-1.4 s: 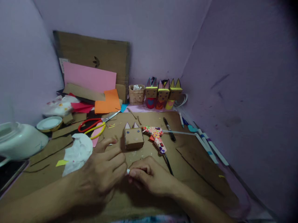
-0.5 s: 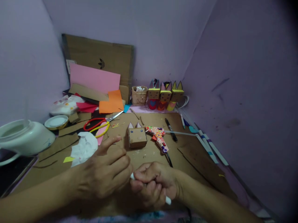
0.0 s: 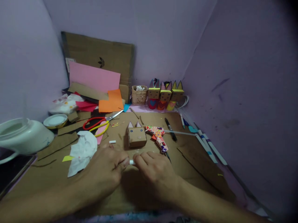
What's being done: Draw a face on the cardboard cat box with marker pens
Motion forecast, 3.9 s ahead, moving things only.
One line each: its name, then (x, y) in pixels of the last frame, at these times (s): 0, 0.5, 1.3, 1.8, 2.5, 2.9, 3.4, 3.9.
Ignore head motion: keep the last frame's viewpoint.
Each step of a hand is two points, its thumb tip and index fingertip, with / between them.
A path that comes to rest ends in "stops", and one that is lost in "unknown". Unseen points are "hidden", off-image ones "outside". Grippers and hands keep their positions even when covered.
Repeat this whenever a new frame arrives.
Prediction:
white dual-tip marker, red and yellow: (137, 163) (148, 186) (138, 169) (142, 176) (122, 174) (126, 177) (125, 179) (125, 171)
small white marker cap: (170, 202) (172, 206) (156, 199) (147, 196) (99, 165) (101, 160) hidden hidden
left hand: (126, 158)/(119, 172) (129, 170)/(130, 173) (131, 162)/(121, 180) (132, 161)/(137, 168) (126, 179)/(137, 177) (133, 189)/(136, 186) (119, 195)/(132, 183) (123, 172)/(118, 183)
right hand: (141, 169)/(135, 168) (137, 180)/(141, 185) (140, 180)/(134, 177) (139, 161)/(134, 172) (148, 174)/(140, 199) (142, 183)/(133, 214) (129, 191)/(142, 207) (144, 179)/(139, 178)

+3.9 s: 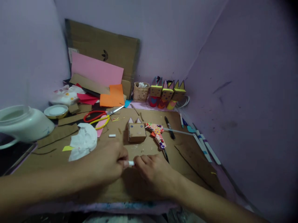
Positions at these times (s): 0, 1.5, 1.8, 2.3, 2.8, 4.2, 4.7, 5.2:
white dual-tip marker, red and yellow: (124, 164) (137, 139) (135, 150) (136, 147) (140, 145) (134, 138) (128, 149) (128, 155)
small white marker cap: hidden hidden (120, 165) (130, 161) (135, 164) hidden hidden (109, 156)
left hand: (122, 164)/(117, 174) (140, 138)/(139, 144) (144, 146)/(135, 147) (143, 138)/(141, 146) (144, 147)/(139, 156) (126, 137)/(133, 135) (122, 149)/(125, 148) (125, 155)/(117, 167)
right hand: (141, 172)/(137, 171) (144, 128)/(143, 137) (141, 134)/(141, 140) (138, 134)/(131, 134) (142, 135)/(138, 127) (148, 128)/(149, 152) (138, 151)/(141, 164) (143, 155)/(142, 160)

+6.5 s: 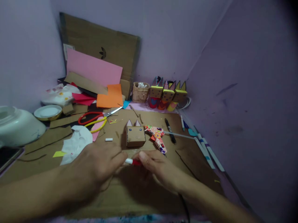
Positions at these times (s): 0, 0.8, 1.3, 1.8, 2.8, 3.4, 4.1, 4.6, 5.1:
white dual-tip marker, red and yellow: (121, 160) (120, 171) (119, 165) (122, 166) (123, 170) (132, 154) (137, 155) (137, 173) (140, 173)
left hand: (121, 161)/(122, 166) (117, 177)/(125, 176) (121, 165)/(118, 174) (122, 170)/(125, 175) (133, 167)/(121, 178) (135, 149)/(135, 162) (133, 142)/(119, 159) (128, 158)/(119, 169) (125, 160)/(131, 160)
right hand: (135, 156)/(129, 171) (126, 179)/(128, 196) (131, 175)/(129, 180) (130, 174)/(135, 186) (138, 174)/(135, 175) (144, 155)/(137, 150) (139, 157)/(134, 156) (131, 163)/(132, 176) (137, 164)/(139, 181)

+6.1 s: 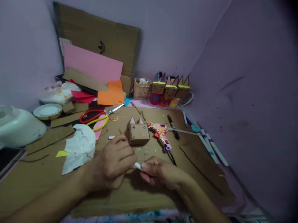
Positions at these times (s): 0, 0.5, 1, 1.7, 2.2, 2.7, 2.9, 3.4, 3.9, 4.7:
white dual-tip marker, red and yellow: (144, 170) (142, 161) (150, 158) (149, 159) (148, 158) (150, 158) (142, 166) (118, 167) (113, 167) (111, 168)
left hand: (130, 162)/(135, 167) (130, 152)/(126, 163) (132, 148)/(137, 136) (123, 132)/(136, 134) (135, 147)/(135, 140) (113, 126)/(113, 123) (110, 127)/(111, 129) (106, 131)/(103, 134) (106, 132)/(104, 134) (102, 120)/(103, 124)
right hand: (140, 165)/(146, 182) (137, 162)/(144, 174) (146, 153)/(146, 170) (147, 152)/(144, 170) (146, 152)/(143, 170) (149, 160)/(141, 155) (144, 168)/(140, 169) (121, 168)/(116, 169) (118, 167)/(114, 171) (113, 169)/(113, 174)

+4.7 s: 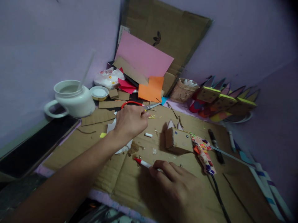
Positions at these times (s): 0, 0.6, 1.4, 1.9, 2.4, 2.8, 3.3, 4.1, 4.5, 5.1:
white dual-tip marker, red and yellow: (152, 167) (151, 167) (153, 163) (154, 163) (157, 171) (157, 169) (157, 169) (157, 170) (186, 158) (189, 157)
small white marker cap: (149, 135) (149, 136) (145, 116) (145, 116) (145, 116) (145, 116) (145, 116) (146, 120) (153, 128) (160, 140)
left hand: (147, 114)/(143, 118) (146, 136)/(147, 138) (144, 116)/(144, 117) (143, 116)/(144, 116) (144, 117)/(144, 117) (143, 117)/(144, 118) (143, 117)/(144, 118) (145, 121)/(145, 123) (152, 128)/(152, 130) (158, 140)/(162, 143)
right hand: (158, 171)/(151, 173) (159, 169)/(151, 171) (156, 162)/(152, 165) (155, 163)/(152, 161) (160, 172)/(157, 172) (159, 170)/(155, 171) (159, 167)/(160, 174) (157, 169)/(155, 172) (185, 161)/(182, 160) (190, 157)/(185, 156)

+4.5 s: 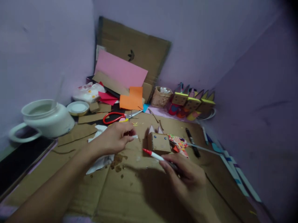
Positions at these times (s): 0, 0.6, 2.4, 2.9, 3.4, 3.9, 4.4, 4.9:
white dual-tip marker, red and yellow: (162, 160) (165, 158) (180, 129) (193, 158) (210, 145) (188, 146) (199, 154) (198, 159)
small white marker cap: (134, 137) (141, 147) (198, 116) (225, 155) (241, 155) (200, 160) (226, 160) (223, 168)
small white marker cap: hidden hidden (167, 138) (157, 166) (137, 139) hidden hidden hidden
left hand: (133, 136)/(133, 139) (139, 147)/(142, 150) unknown
right hand: (162, 163)/(159, 162) (165, 158)/(161, 158) (183, 127)/(178, 130) (204, 150)/(198, 158) (213, 140)/(200, 141) (184, 143)/(177, 137) (197, 149)/(186, 148) (181, 152)/(181, 156)

